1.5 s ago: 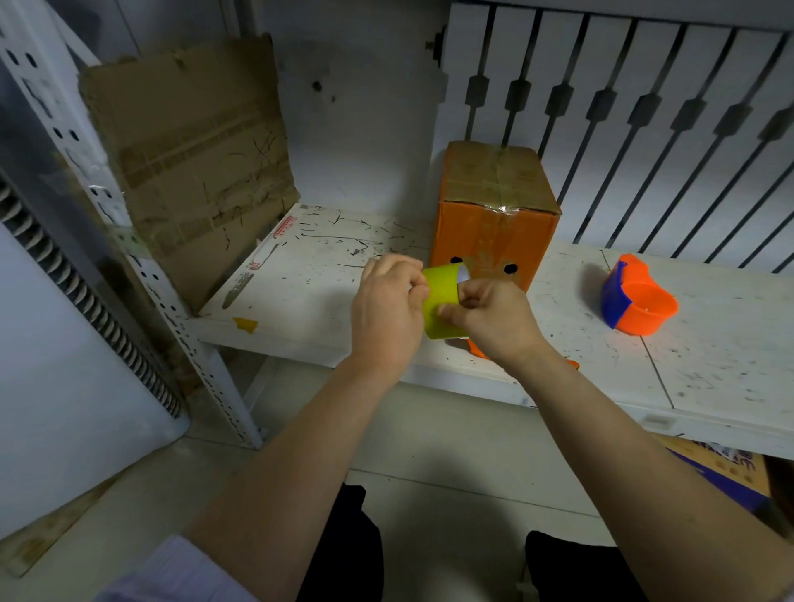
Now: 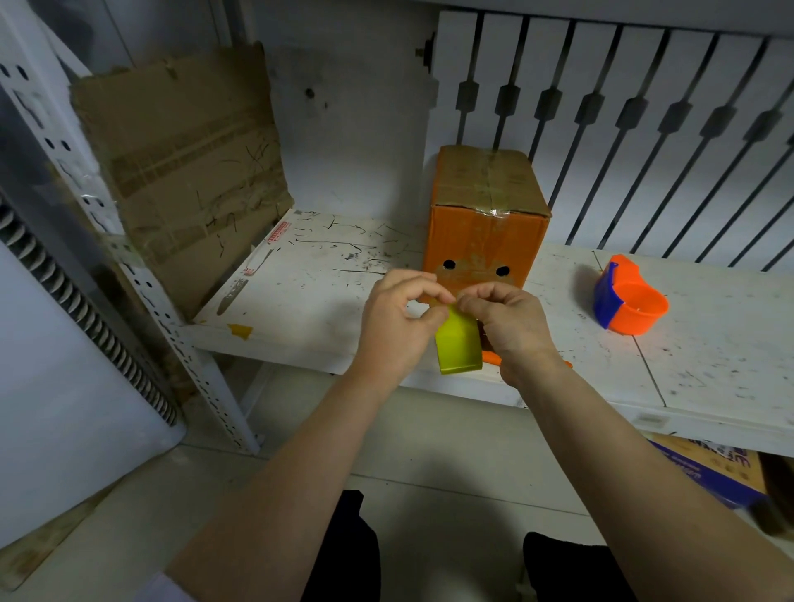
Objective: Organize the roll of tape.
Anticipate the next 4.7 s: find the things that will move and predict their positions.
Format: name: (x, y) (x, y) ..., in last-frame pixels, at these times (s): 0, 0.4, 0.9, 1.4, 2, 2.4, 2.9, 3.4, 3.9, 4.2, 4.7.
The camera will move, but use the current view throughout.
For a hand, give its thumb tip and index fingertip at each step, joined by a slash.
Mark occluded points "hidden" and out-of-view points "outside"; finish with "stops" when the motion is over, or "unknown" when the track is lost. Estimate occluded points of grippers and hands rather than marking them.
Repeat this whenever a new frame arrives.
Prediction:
yellow-green tape roll: (458, 338) (457, 338) (454, 337) (450, 339) (454, 340) (459, 339) (466, 327) (516, 309) (685, 301) (700, 329) (689, 328)
left hand: (445, 307)/(452, 304) (431, 296)/(449, 287) (439, 304)/(434, 285) (433, 298)/(435, 301) (436, 295)/(438, 305) (448, 302)/(449, 304) (466, 304)/(446, 289) (487, 294)/(498, 286) (557, 301)/(565, 298) (562, 307)/(566, 303) (568, 311)/(576, 311)
right hand: (457, 298)/(455, 300) (456, 296)/(455, 299) (454, 299)/(453, 303) (449, 304)/(452, 304) (444, 301)/(447, 298) (459, 302)/(458, 302) (475, 301)/(478, 294) (521, 305)/(514, 301) (698, 318)/(683, 304) (708, 343)/(699, 342) (679, 333)/(686, 322)

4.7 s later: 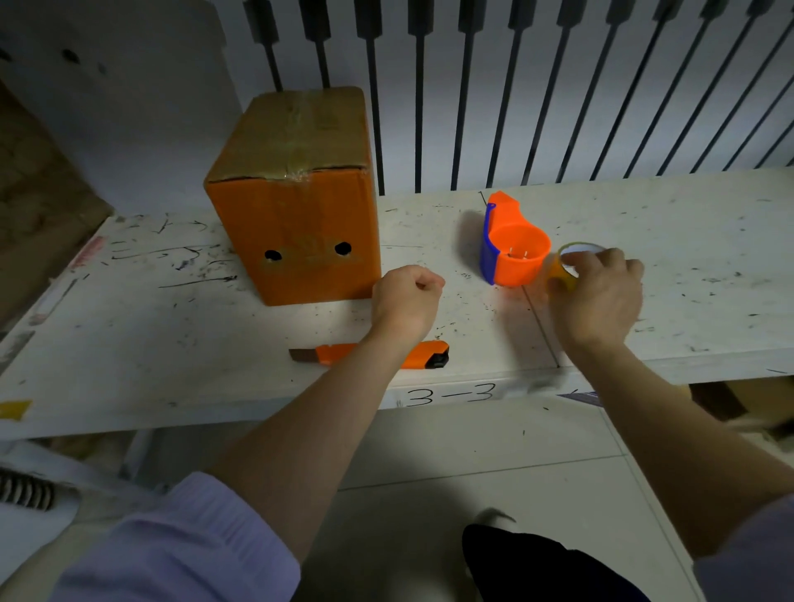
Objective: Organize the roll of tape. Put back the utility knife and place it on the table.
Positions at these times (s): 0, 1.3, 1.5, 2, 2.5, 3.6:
orange utility knife: (377, 355) (370, 346) (380, 343) (405, 340) (443, 287) (446, 265)
left hand: (430, 280)/(442, 277) (292, 394)/(303, 393) (302, 390)/(313, 388) (307, 386)/(319, 383) (328, 351)/(343, 352) (337, 310)/(352, 313)
right hand: (562, 275)/(570, 259) (351, 354)/(366, 394) (366, 356)/(380, 389) (389, 370)/(394, 363) (441, 302)/(446, 286) (442, 293)/(450, 244)

